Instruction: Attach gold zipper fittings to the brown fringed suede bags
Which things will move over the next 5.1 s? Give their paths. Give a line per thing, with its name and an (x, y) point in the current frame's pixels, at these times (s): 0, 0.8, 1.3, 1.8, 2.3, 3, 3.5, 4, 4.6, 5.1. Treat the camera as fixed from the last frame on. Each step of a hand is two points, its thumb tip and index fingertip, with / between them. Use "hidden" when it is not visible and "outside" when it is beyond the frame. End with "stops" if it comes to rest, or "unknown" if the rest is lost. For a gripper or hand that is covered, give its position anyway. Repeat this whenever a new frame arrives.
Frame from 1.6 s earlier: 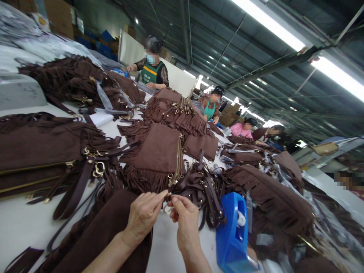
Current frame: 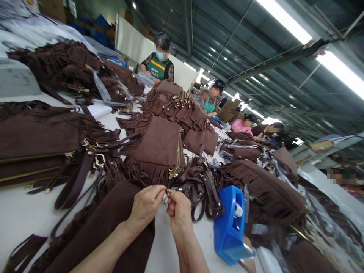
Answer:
brown fringed suede bag: (105, 226) (106, 224) (108, 225) (102, 229) (99, 229) outside outside outside outside outside
brown wrist strap with gold clasp: (168, 199) (169, 198) (175, 195) (173, 196) (188, 242) outside outside outside outside outside
left hand: (161, 190)/(166, 191) (163, 188)/(166, 192) (164, 190)/(167, 193) (145, 174)/(142, 171) (152, 178)/(146, 171) (193, 267)/outside unknown
right hand: (171, 192)/(170, 196) (170, 199)/(168, 203) (183, 198)/(183, 202) (182, 204)/(176, 194) (195, 236)/(191, 223) outside/(196, 264) outside outside outside outside

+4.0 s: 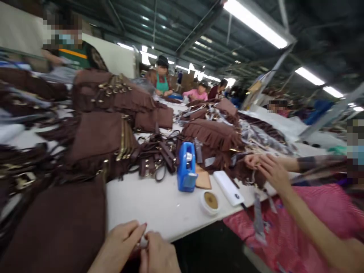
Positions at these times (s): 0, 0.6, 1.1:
brown wrist strap with gold clasp: (143, 243) (152, 247) (144, 242)
left hand: (150, 214)/(141, 236) outside (114, 246)/(119, 249)
right hand: (149, 241)/(149, 230) (155, 249)/(150, 248) (148, 247)/(143, 244)

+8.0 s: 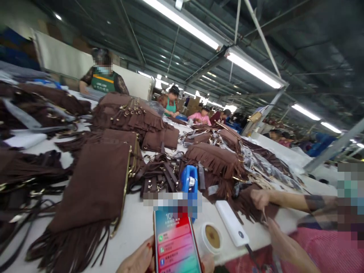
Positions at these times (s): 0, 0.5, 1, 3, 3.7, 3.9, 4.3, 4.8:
smartphone in tan case: (175, 241) (155, 244) (135, 253) (131, 256) stops
right hand: (182, 247)/(176, 235) (164, 238)/(156, 238) unknown

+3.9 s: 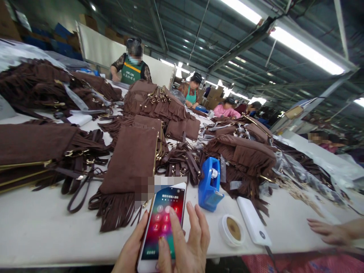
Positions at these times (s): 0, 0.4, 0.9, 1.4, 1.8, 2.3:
right hand: (170, 235)/(172, 211) (163, 241)/(161, 218) (172, 241)/(174, 218) (177, 244)/(188, 219) (175, 245)/(184, 220) (172, 234)/(174, 211)

